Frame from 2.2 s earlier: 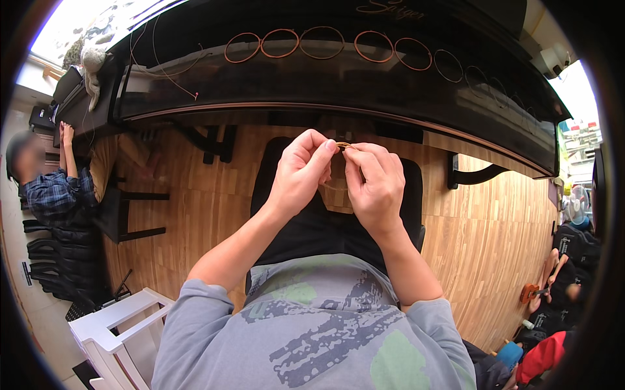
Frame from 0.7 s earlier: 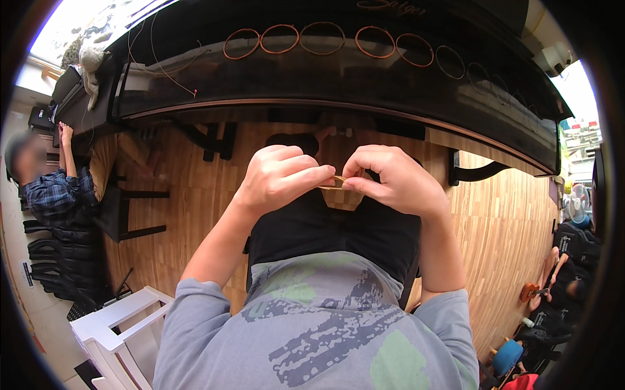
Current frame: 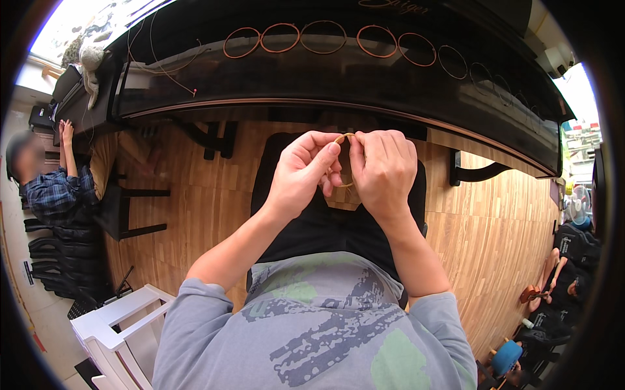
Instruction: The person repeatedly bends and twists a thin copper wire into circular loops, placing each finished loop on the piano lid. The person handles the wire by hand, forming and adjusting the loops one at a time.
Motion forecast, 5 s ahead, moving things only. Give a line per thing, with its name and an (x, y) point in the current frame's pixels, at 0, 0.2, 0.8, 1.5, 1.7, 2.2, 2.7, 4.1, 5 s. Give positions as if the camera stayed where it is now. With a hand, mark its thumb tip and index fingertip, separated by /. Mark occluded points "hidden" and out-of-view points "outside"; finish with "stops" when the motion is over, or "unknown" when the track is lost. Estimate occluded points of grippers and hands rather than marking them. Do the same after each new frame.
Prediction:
coiled golden copper wire loop: (344, 160) (343, 151) (351, 151) (348, 153) (347, 153) (359, 147) (363, 144) (357, 143) (348, 178)
left hand: (335, 145)/(342, 142) (332, 149)/(340, 133) (321, 159)/(328, 149) (328, 152)/(335, 151) (329, 152)/(337, 151) (333, 168)/(342, 161) (329, 165)/(333, 160) (318, 152)/(315, 136) (328, 158)/(343, 172)
right hand: (357, 139)/(364, 140) (361, 132)/(368, 133) (364, 135)/(369, 138) (362, 136)/(368, 139) (360, 137)/(367, 140) (375, 130)/(381, 133) (384, 130)/(389, 133) (381, 128)/(381, 136) (365, 171)/(372, 157)

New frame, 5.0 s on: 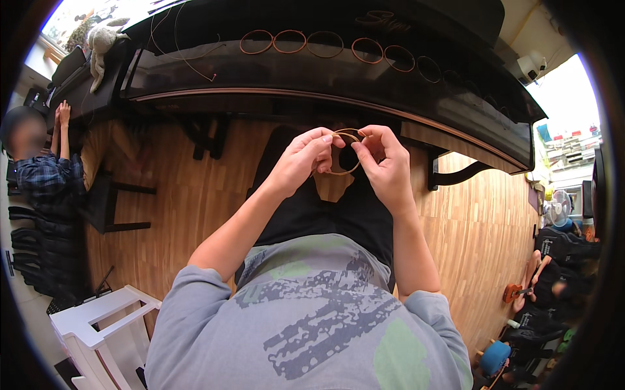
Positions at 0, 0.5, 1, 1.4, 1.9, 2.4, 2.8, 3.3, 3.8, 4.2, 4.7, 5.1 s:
coiled golden copper wire loop: (343, 151) (344, 127) (341, 115) (354, 114) (365, 111) (364, 115) (365, 119) (362, 120) (357, 119) stops
left hand: (327, 134)/(339, 146) (327, 113)/(316, 133) (333, 102)/(318, 117) (336, 89)/(351, 97) (342, 103)/(345, 95) (345, 113)/(352, 102) (348, 119)/(355, 103) (347, 119)/(355, 104) (340, 107)/(352, 103) (343, 101)/(348, 115) (345, 104)/(346, 108) (343, 112)/(345, 111)
right hand: (356, 147)/(362, 135) (355, 133)/(357, 119) (352, 123)/(358, 106) (372, 112)/(369, 109) (386, 105)/(382, 102) (383, 105)/(378, 104) (383, 106)/(373, 99) (378, 117)/(367, 103) (374, 122)/(368, 103) (367, 124)/(361, 108) (366, 119)/(372, 99) (376, 112)/(366, 107)

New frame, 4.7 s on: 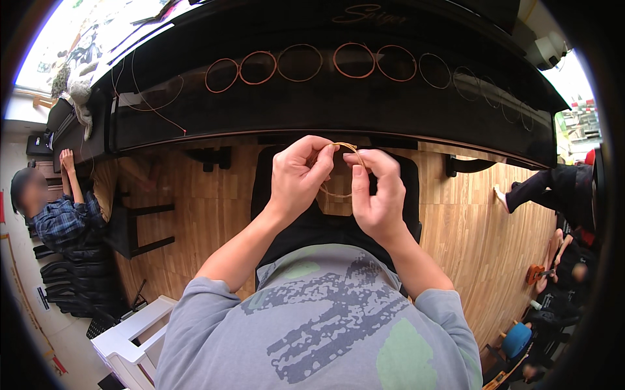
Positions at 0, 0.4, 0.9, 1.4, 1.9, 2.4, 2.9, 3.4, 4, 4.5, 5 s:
coiled golden copper wire loop: (341, 169) (341, 172) (344, 167) (346, 169) (343, 177) (343, 176) (344, 181) (340, 174) (335, 180) (338, 169) (342, 170)
left hand: (330, 147)/(333, 150) (328, 161)/(330, 158) (336, 165)/(340, 164) (337, 167)/(339, 165) (335, 165)/(340, 166) (336, 167)/(339, 165) (335, 169)/(337, 168) (332, 164)/(338, 163) (336, 157)/(339, 164) (334, 160)/(333, 161) (337, 156)/(339, 158)
right hand: (354, 170)/(359, 146) (364, 165)/(353, 157) (360, 168)/(353, 161) (365, 171)/(367, 163) (357, 174)/(359, 167) (356, 169)/(359, 166) (356, 171)/(354, 165) (354, 173)/(354, 167) (348, 176)/(344, 165) (349, 168)/(346, 161) (353, 162)/(357, 162)

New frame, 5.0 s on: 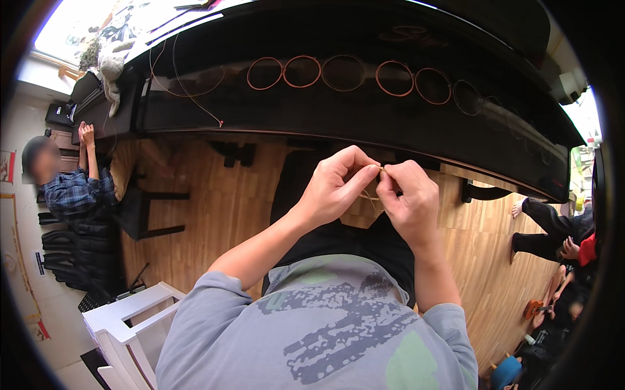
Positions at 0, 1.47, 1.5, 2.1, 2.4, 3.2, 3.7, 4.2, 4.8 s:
coiled golden copper wire loop: (374, 182) (392, 157) (393, 156) (390, 155) (387, 153) (378, 165) (373, 167) (361, 156) (367, 161)
left hand: (371, 168)/(373, 170) (365, 163)/(372, 137) (367, 169)/(372, 137) (352, 146)/(369, 133) (355, 152)/(362, 127) (365, 149)/(369, 149) (363, 154)/(370, 148) (342, 131)/(358, 136) (324, 121)/(373, 131)
right hand: (385, 176)/(390, 177) (418, 147)/(413, 153) (419, 147)/(414, 152) (417, 150)/(412, 158) (412, 150)/(406, 158) (391, 166)/(389, 168) (390, 165)/(382, 167) (432, 143)/(402, 134) (392, 154)/(381, 160)

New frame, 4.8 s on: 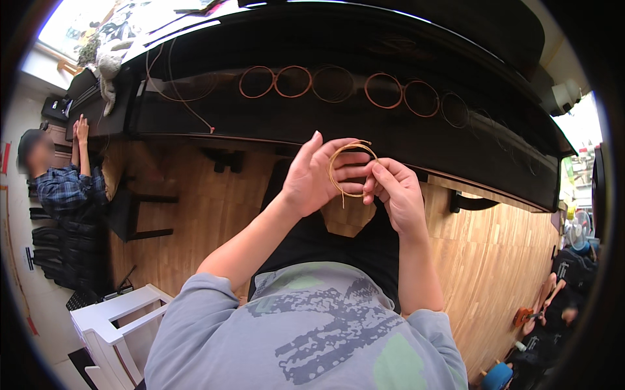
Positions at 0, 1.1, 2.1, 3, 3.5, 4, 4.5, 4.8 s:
coiled golden copper wire loop: (353, 170) (220, 84) (220, 88) (223, 81) stops
long thin copper wire with red tip: (175, 90) (175, 90) (175, 90) (175, 90) (175, 90) (172, 97) (176, 102) (225, 82)
left hand: (313, 130)/(360, 141) (236, 79)/(224, 66) (222, 92)/(213, 69) (216, 93)/(196, 75) (215, 131)/(211, 119) (189, 137)/(192, 138) (206, 156)/(210, 147) (250, 187)/(252, 180)
right hand: (378, 164)/(367, 169) (374, 168)/(366, 160) (370, 171)/(359, 167) (367, 171)/(354, 168) (352, 179)/(343, 175) (331, 186)/(322, 183) (231, 141)/(231, 134) (204, 115)/(195, 120)

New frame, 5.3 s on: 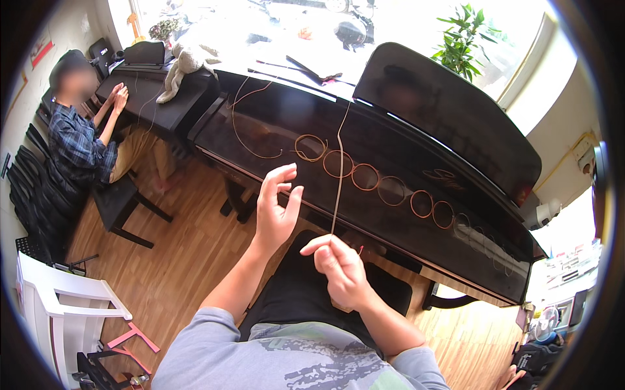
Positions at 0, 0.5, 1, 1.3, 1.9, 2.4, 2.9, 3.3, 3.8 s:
long thin copper wire with red tip: (340, 185) (297, 214) (300, 249) (323, 272) (355, 264) (418, 358) (433, 224) (415, 217) (385, 288)
left hand: (299, 189)/(293, 167) (325, 175)/(340, 171) (322, 233)/(332, 226) (356, 273)/(362, 265) (342, 272)/(324, 238) (365, 275)/(380, 275) (381, 260)/(381, 237) (359, 224)/(366, 221) (378, 285)/(386, 273)
right hand: (318, 250)/(305, 253) (305, 292)/(300, 288) (332, 274)/(331, 258) (336, 233)/(361, 187) (342, 228)/(339, 213) (352, 333)/(348, 322) (425, 286)/(407, 285) (417, 306)/(418, 303) (380, 296)/(383, 293)

